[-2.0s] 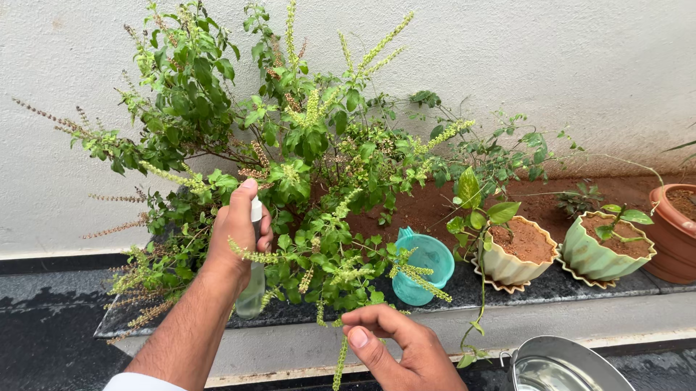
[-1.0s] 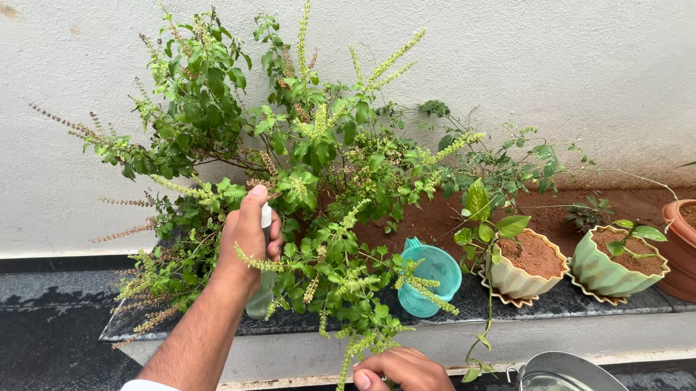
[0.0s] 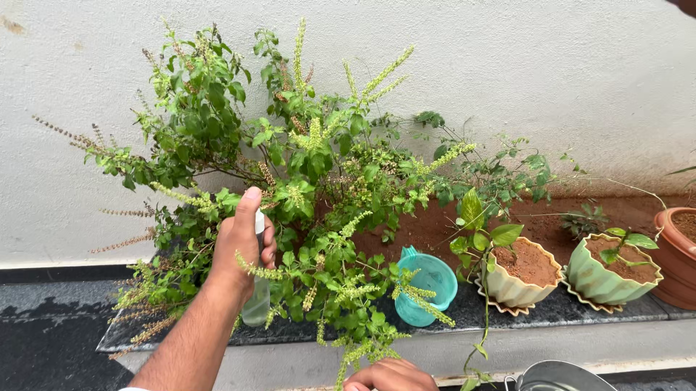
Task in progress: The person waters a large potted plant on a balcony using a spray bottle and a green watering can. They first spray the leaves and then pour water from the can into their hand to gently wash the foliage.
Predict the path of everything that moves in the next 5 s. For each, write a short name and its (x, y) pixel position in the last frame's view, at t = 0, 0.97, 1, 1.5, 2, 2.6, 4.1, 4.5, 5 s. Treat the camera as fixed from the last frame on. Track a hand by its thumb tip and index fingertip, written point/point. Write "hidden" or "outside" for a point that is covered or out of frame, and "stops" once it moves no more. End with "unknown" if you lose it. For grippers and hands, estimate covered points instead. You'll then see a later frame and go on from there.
clear spray bottle with white nozzle: (258, 274) (253, 276) (252, 275) (257, 279) (262, 281) (264, 286) (267, 276) stops
left hand: (251, 190)/(264, 235) (249, 193)/(262, 236) (248, 192)/(261, 236) (266, 200)/(270, 246) (269, 203)/(275, 249) (269, 209)/(275, 258) (267, 196)/(280, 244) (268, 192)/(280, 243) (260, 189)/(274, 242)
right hand: (347, 384)/(356, 382) (352, 381)/(359, 384) (352, 381)/(358, 384) (348, 386)/(358, 387) (345, 387)/(355, 384) (347, 387)/(356, 382) outside outside outside

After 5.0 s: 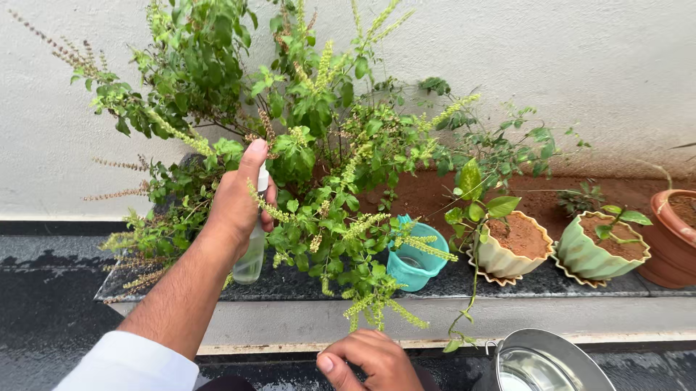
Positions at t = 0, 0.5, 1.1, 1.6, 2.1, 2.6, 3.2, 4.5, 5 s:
clear spray bottle with white nozzle: (254, 230) (247, 218) (246, 224) (220, 173) (268, 126) (419, 160) (397, 177) (357, 182) (352, 191)
left hand: (255, 143)/(267, 199) (250, 131)/(262, 187) (256, 142)/(264, 191) (195, 94)/(238, 153) (241, 63)/(257, 58) (262, 138)/(249, 114) (309, 135)/(313, 120) (271, 139)/(285, 134) (281, 167)/(291, 161)
right hand: (322, 361)/(330, 361) (318, 361)/(324, 361) (304, 346)/(310, 344) (276, 121)/(286, 136) (279, 61)/(267, 80) (388, 56)/(390, 129) (373, 86)/(376, 147) (311, 135)/(335, 177) (304, 147)/(333, 188)

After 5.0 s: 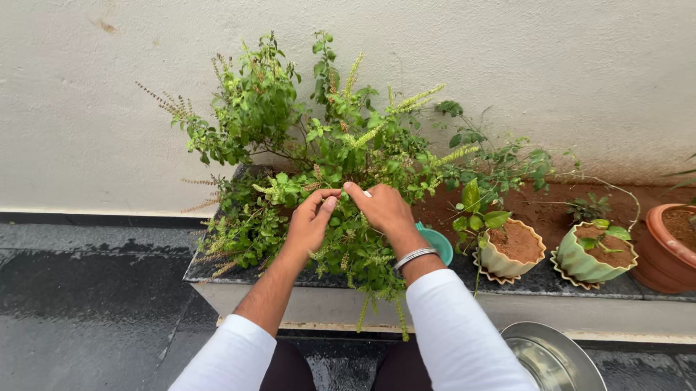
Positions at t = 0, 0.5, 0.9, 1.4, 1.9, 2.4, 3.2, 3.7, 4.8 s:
clear spray bottle with white nozzle: (383, 215) (392, 215) (399, 215) (409, 206) (399, 205) (413, 231) (403, 261) (403, 275) (420, 315)
left hand: (333, 199)/(339, 193) (337, 204)/(341, 197) (338, 198)/(341, 191) (346, 185)/(339, 180) (348, 201)/(347, 179) (289, 254)/(272, 219) (310, 258)/(302, 222) (310, 269)/(300, 232) (333, 297)/(322, 253)
right hand: (349, 185)/(369, 211) (355, 184)/(374, 213) (365, 175)/(384, 214) (371, 166)/(393, 196) (360, 172)/(380, 198) (399, 180)/(404, 221) (401, 213)/(391, 244) (412, 227)/(394, 258) (408, 262)/(408, 295)

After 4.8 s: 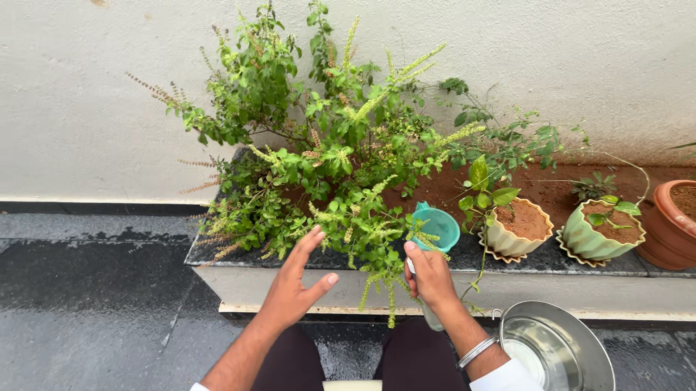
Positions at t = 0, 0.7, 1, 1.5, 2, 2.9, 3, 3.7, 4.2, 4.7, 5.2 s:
clear spray bottle with white nozzle: (423, 295) (423, 290) (424, 286) (422, 287) (426, 287) (420, 279) (421, 281) (419, 285) (419, 278) (402, 291) (397, 290)
right hand: (411, 242)/(411, 276) (378, 261)/(392, 273) (373, 263)/(393, 276) (369, 265)/(392, 277) (372, 266)/(395, 278) (367, 257)/(390, 270) (369, 257)/(391, 268) (360, 265)/(383, 276) (365, 256)/(387, 268) (408, 229)/(400, 268) (405, 233)/(393, 267)

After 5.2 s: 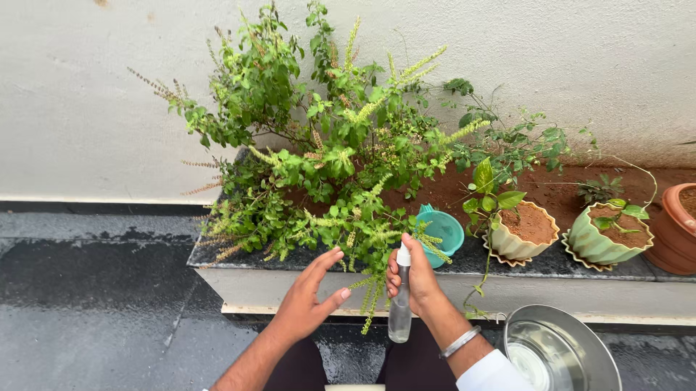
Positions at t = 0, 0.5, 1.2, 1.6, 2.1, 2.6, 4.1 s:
clear spray bottle with white nozzle: (400, 293) (404, 293) (355, 297) (339, 295) (343, 288) (343, 283) (347, 284)
left hand: (348, 291)/(340, 252) (349, 289)/(341, 250) (349, 298)/(335, 239) (349, 290)/(341, 252) (346, 296)/(348, 276) (349, 289)/(350, 274) (353, 291)/(356, 273)
right hand: (408, 235)/(396, 269) (400, 235)/(392, 266) (352, 270)/(342, 259) (338, 283)/(336, 262) (341, 288)/(351, 239) (340, 281)/(354, 233) (346, 269)/(356, 233)

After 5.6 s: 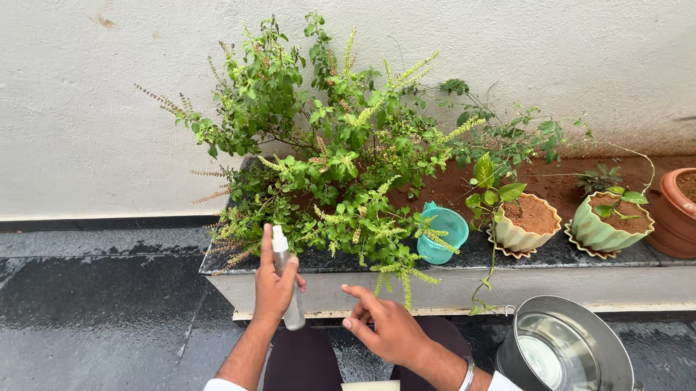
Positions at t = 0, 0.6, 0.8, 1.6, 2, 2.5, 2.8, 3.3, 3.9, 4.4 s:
clear spray bottle with white nozzle: (287, 278) (300, 286) (300, 286) (322, 281) (371, 300) (484, 233) (488, 235) (476, 234) (476, 234) (479, 228)
left hand: (292, 259)/(266, 225) (310, 262)/(291, 228) (309, 259)/(293, 228) (335, 270)/(306, 237) (379, 305)/(353, 255) (364, 291)/(356, 260) stops
right hand: (346, 323)/(342, 287) (340, 339)/(333, 305) (340, 341)/(333, 308) (350, 313)/(353, 282) (366, 303)/(378, 288) (494, 215)/(498, 203) (488, 224)/(501, 217) (478, 223)/(490, 220) (476, 222)/(488, 221) (451, 233)/(452, 246)

